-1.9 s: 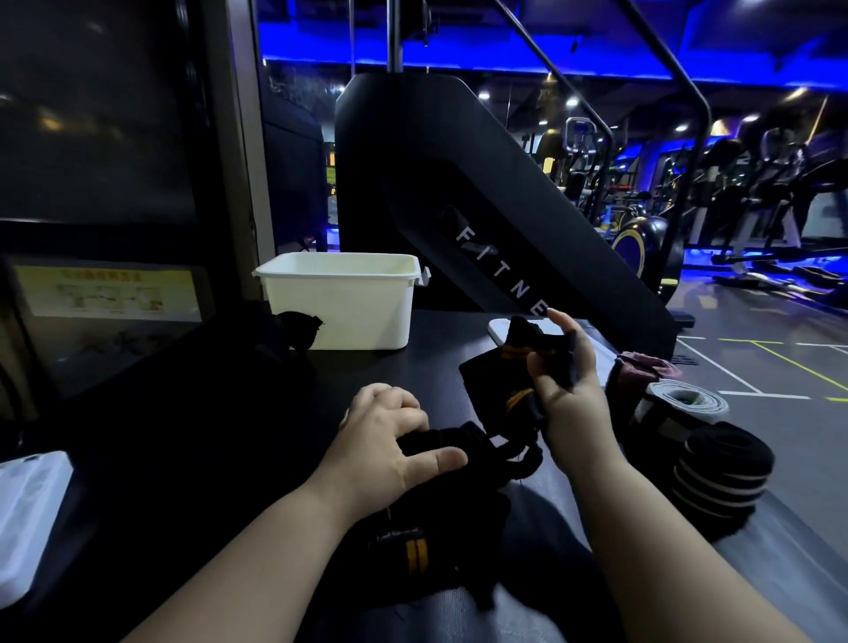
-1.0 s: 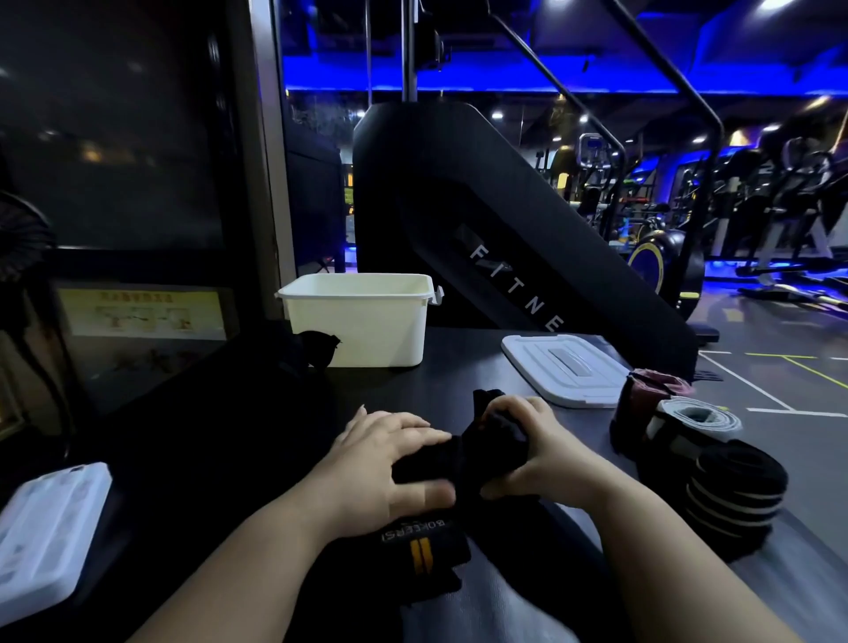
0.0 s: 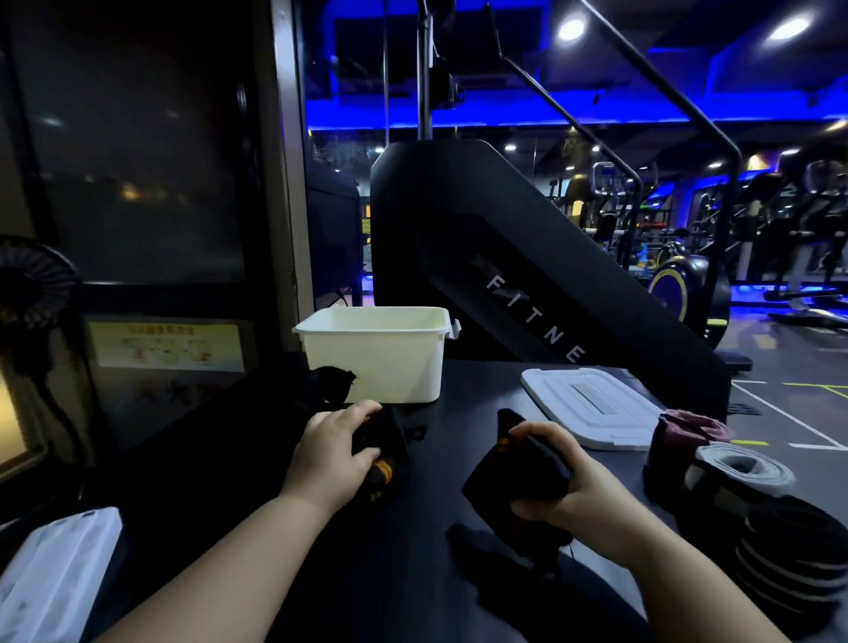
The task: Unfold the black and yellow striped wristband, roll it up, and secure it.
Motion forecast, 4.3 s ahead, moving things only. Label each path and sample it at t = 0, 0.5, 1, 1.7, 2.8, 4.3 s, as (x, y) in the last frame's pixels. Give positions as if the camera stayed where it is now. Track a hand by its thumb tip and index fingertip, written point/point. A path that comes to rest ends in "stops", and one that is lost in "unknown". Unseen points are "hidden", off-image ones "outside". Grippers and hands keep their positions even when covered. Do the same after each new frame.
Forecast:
black wristband with yellow stripes: (517, 488) (494, 483) (488, 504) (481, 551) (464, 572) outside
black wristband with yellow stripes: (378, 453) (377, 429) (379, 442) stops
left hand: (376, 448)/(378, 404) (388, 415)/(376, 385) (499, 500)/(467, 468) (422, 526)/(424, 545) (447, 542)/(452, 515) outside/(530, 593)
right hand: (517, 512)/(510, 436) (491, 526)/(502, 406) (498, 460)/(494, 465) (527, 498)/(535, 507) (513, 541)/(538, 545) outside

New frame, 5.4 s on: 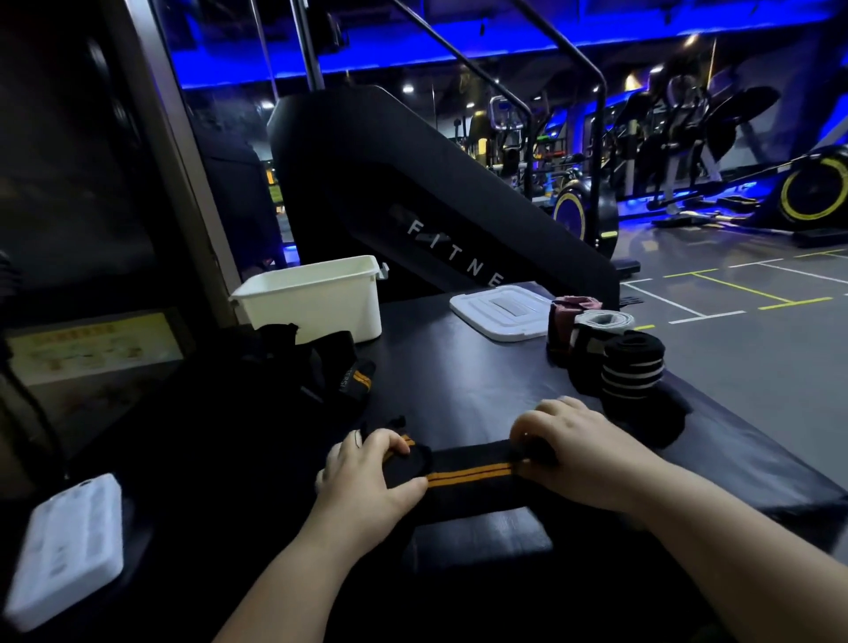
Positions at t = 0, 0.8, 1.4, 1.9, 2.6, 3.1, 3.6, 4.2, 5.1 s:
black wristband with yellow stripes: (470, 477) (491, 470) (479, 472) (402, 491) (438, 481) (411, 472) (390, 474) stops
black wristband with yellow stripes: (337, 371) (337, 371) (337, 371) (337, 371) (337, 371) (337, 371) (337, 371) (342, 363) (393, 379)
left hand: (426, 468)/(407, 440) (354, 486)/(341, 466) (292, 503)/(336, 485) (354, 486)/(348, 460) (404, 489)/(397, 447) (345, 485)/(343, 447) (360, 425)/(346, 426) (353, 374)/(345, 366) (362, 379)/(328, 359)
right hand: (511, 467)/(508, 442) (384, 489)/(373, 463) (369, 497)/(359, 460) (412, 499)/(386, 469) (477, 482)/(464, 441) (460, 471)/(451, 430) (433, 438)/(435, 418) (396, 365)/(400, 365) (443, 358)/(426, 352)

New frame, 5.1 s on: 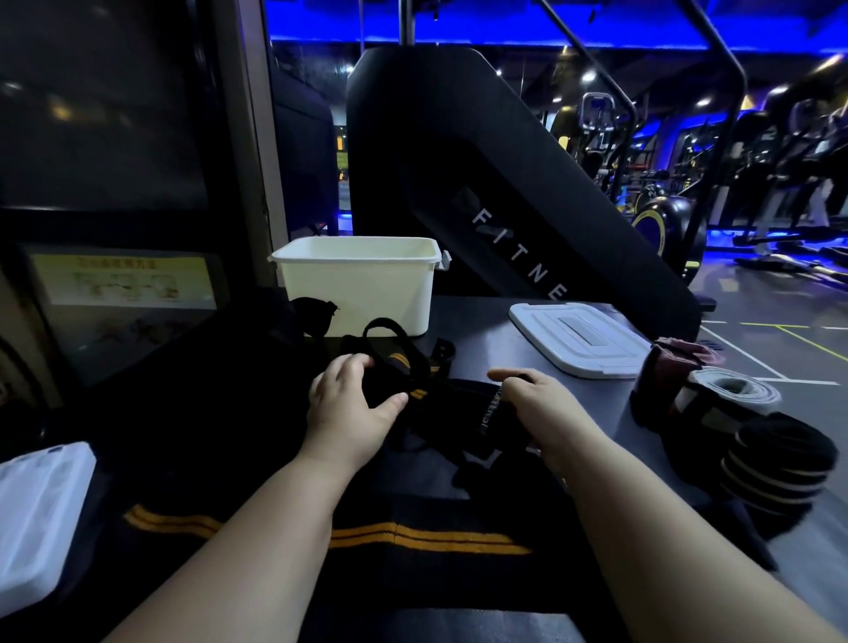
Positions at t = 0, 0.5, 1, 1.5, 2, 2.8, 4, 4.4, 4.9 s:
black wristband with yellow stripes: (437, 400) (433, 405) (448, 409) (456, 408) (478, 433) (463, 440) (477, 451) (494, 458) (488, 450)
left hand: (399, 391)/(363, 356) (407, 399)/(389, 350) (392, 406)/(410, 370) (408, 399)/(409, 395) (448, 398)/(447, 376) (363, 408)/(392, 370) (436, 433)/(409, 416) (396, 422)/(390, 381) (352, 397)/(350, 401)
right hand: (505, 389)/(483, 375) (462, 405)/(486, 406) (522, 419)/(490, 366) (511, 431)/(509, 424) (504, 439)/(497, 422) (529, 455)/(541, 417) (560, 438)/(580, 432) (608, 454)/(607, 434) (604, 448)/(623, 428)

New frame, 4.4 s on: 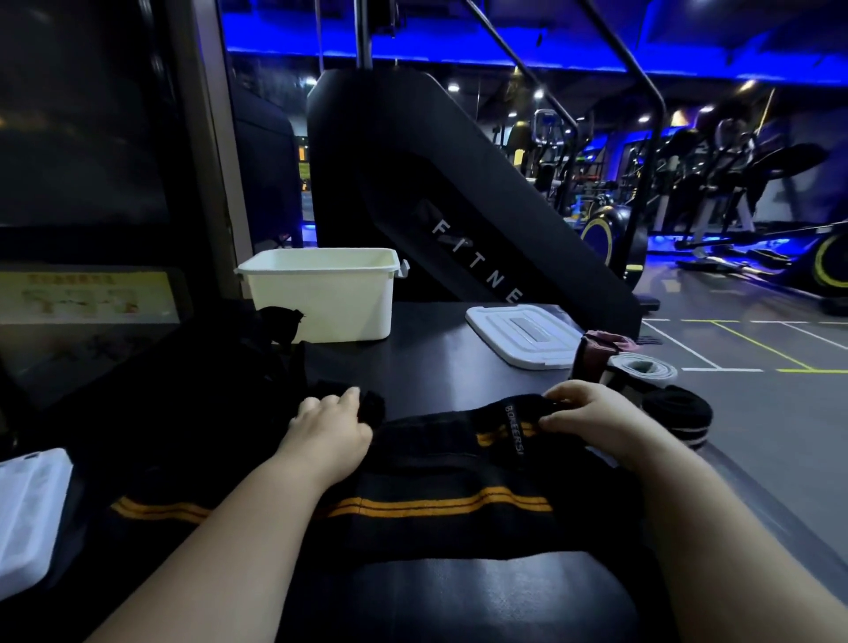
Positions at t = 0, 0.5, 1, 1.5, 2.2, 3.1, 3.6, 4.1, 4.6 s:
black wristband with yellow stripes: (444, 437) (437, 431) (424, 437) (428, 434) (453, 439) (445, 472) (452, 474) (445, 473) (397, 477)
left hand: (359, 413)/(353, 379) (319, 394)/(317, 399) (347, 409)/(333, 427) (346, 378)/(339, 410) (480, 447)/(467, 420) (465, 491)/(447, 450) (461, 487)/(452, 453) (447, 487)/(461, 450) (343, 454)/(364, 441)
right hand: (540, 429)/(539, 413) (535, 423)/(548, 405) (537, 418)/(548, 409) (527, 419)/(539, 420) (546, 452)/(539, 418) (582, 458)/(596, 466) (623, 453)/(639, 468) (608, 458)/(588, 420) (440, 473)/(440, 454)

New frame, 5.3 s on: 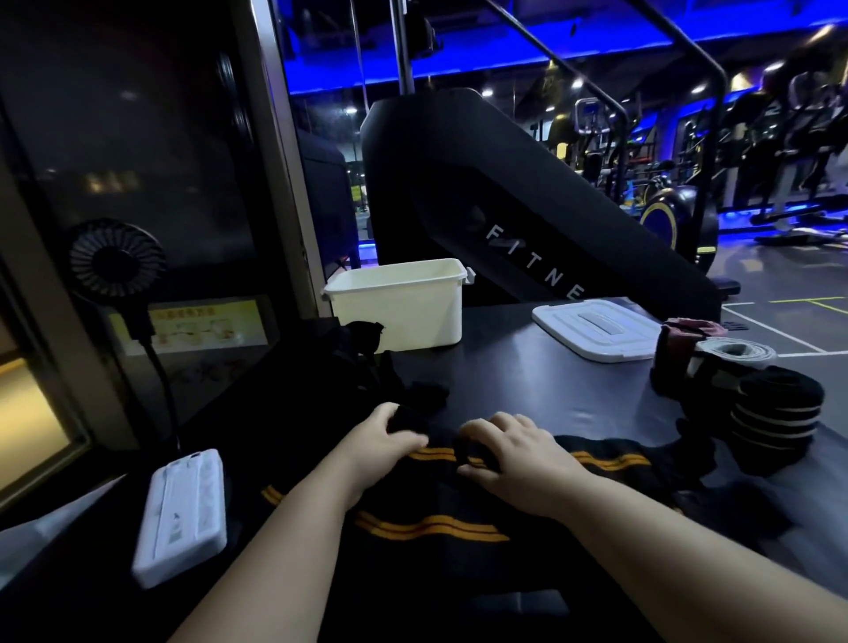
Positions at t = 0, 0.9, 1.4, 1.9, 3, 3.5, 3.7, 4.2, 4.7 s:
black wristband with yellow stripes: (466, 460) (474, 462) (471, 463) (472, 459) (507, 464) (508, 450) (511, 429) (517, 497) (532, 512)
left hand: (428, 434)/(416, 413) (385, 430)/(378, 418) (392, 453)/(376, 427) (384, 434)/(361, 404) (454, 444)/(434, 424) (447, 420)/(435, 414) (445, 401)/(429, 393) (454, 464)/(432, 467) (492, 481)/(482, 474)
right hand: (454, 462)/(456, 424) (456, 463)/(453, 424) (456, 462)/(453, 428) (456, 463)/(453, 428) (595, 453)/(633, 440) (593, 431)/(635, 413) (597, 399)/(653, 413) (626, 461)/(673, 474) (628, 490)/(662, 485)

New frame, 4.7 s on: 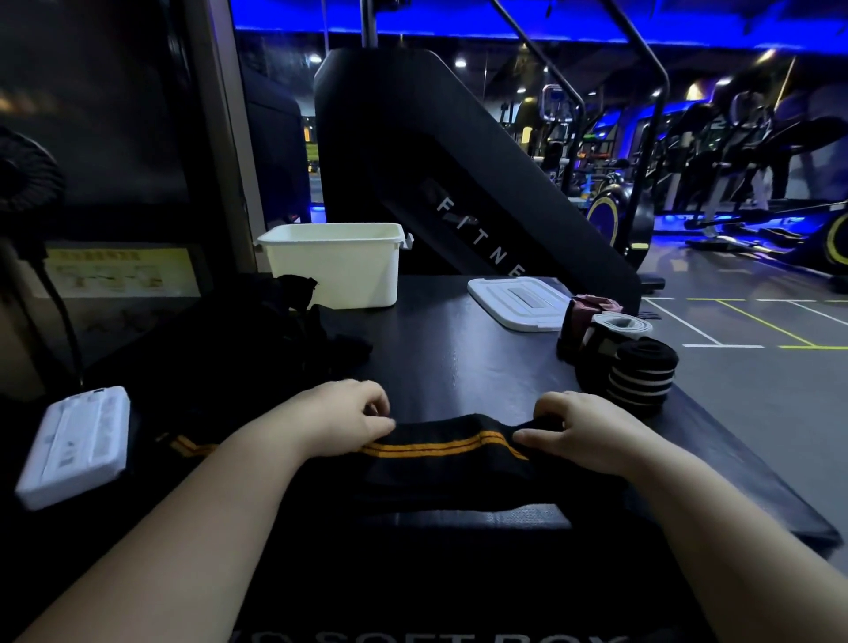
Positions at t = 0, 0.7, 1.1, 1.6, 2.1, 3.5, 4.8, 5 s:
black wristband with yellow stripes: (427, 449) (427, 432) (418, 428) (402, 438) (397, 438) (403, 440) (376, 438) (369, 435)
left hand: (394, 422)/(387, 417) (405, 401)/(392, 394) (503, 470)/(502, 389) (495, 460)/(502, 398) (547, 469)/(526, 416) (543, 458)/(526, 401) (497, 448)/(458, 414) (498, 449)/(456, 415)
right hand: (509, 432)/(540, 429) (496, 407)/(529, 401) (522, 454)/(514, 403) (533, 470)/(521, 414) (559, 426)/(549, 404) (534, 429)/(555, 427) (490, 420)/(513, 411) (491, 423)/(516, 413)

